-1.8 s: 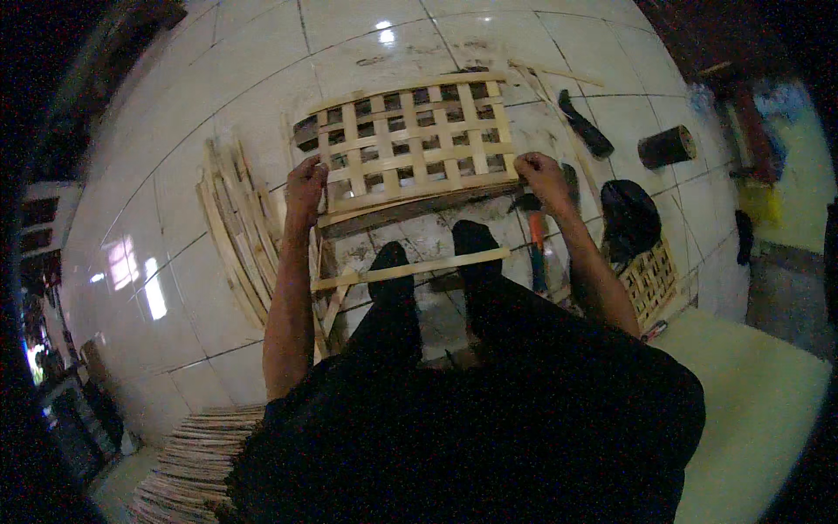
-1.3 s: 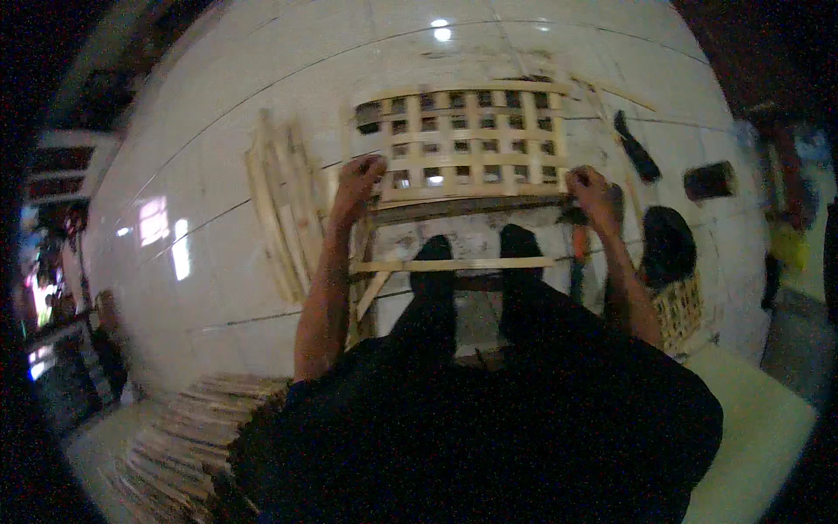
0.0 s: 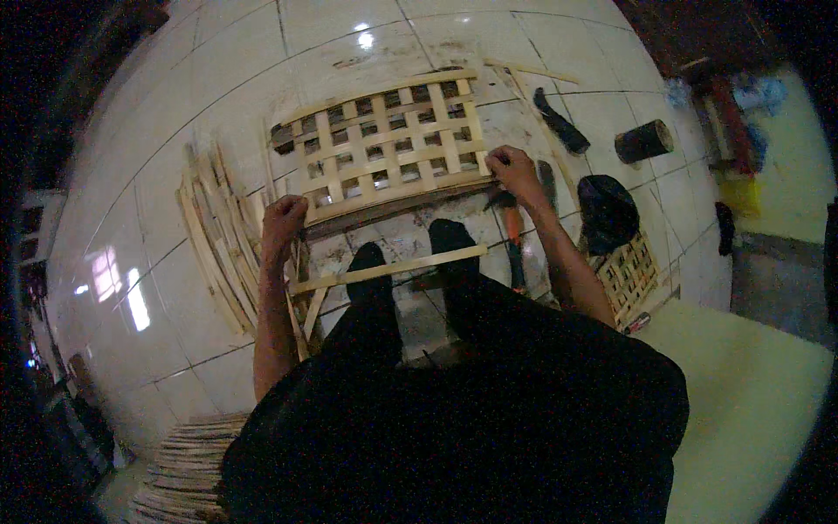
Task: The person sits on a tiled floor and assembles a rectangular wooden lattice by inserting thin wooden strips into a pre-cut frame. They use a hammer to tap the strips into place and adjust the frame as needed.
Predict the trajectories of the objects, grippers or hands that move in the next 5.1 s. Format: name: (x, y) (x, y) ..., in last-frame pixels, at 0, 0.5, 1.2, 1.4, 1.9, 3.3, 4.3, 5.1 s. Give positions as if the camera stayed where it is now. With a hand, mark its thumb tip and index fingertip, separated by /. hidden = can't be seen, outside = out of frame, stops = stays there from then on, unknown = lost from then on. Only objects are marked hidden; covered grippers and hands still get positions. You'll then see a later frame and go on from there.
long thin wooden strip: (389, 269) (389, 269) (389, 269) (389, 269) (389, 269) (389, 269) (393, 217) (405, 193)
left hand: (306, 199)/(307, 206) (304, 201)/(305, 205) (305, 202)/(306, 208) (305, 201)/(306, 206) (305, 201)/(307, 205) (299, 197)/(294, 193) (383, 236)/(386, 218) (392, 200)/(394, 185)
right hand: (492, 159)/(495, 157) (496, 180)/(500, 166) (498, 179)/(502, 169) (498, 177)/(501, 169) (498, 176)/(501, 166) (505, 165)/(509, 163) (495, 198)/(492, 199) (505, 166)/(505, 165)

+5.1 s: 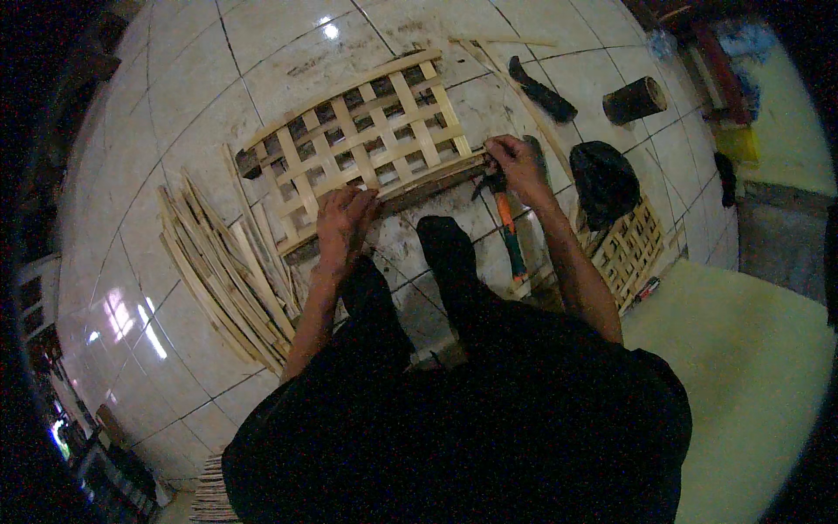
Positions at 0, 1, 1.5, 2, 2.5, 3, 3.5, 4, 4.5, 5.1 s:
left hand: (373, 206)/(371, 190) (372, 204)/(367, 188) (376, 209)/(373, 188) (377, 206)/(373, 187) (375, 205)/(372, 188) (373, 206)/(369, 188) (374, 208)/(370, 188) (374, 208)/(368, 189) (452, 177)/(450, 153) (446, 175)/(446, 164)
right hand: (488, 148)/(487, 146) (486, 151)/(486, 148) (486, 160)/(486, 148) (488, 156)/(490, 147) (488, 151)/(488, 145) (487, 151)/(488, 143) (484, 150)/(485, 142) (485, 151)/(485, 144) (485, 151)/(486, 143) (609, 178)/(616, 177)

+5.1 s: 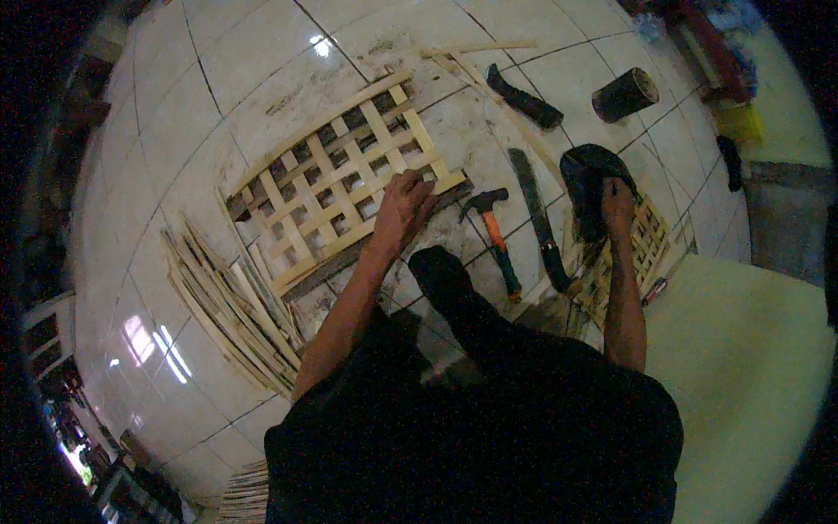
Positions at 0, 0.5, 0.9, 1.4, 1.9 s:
right hand: (607, 179)/(615, 178) (598, 183)/(604, 181) (606, 181)/(611, 184) (460, 181)/(467, 176) (453, 185)/(457, 181)

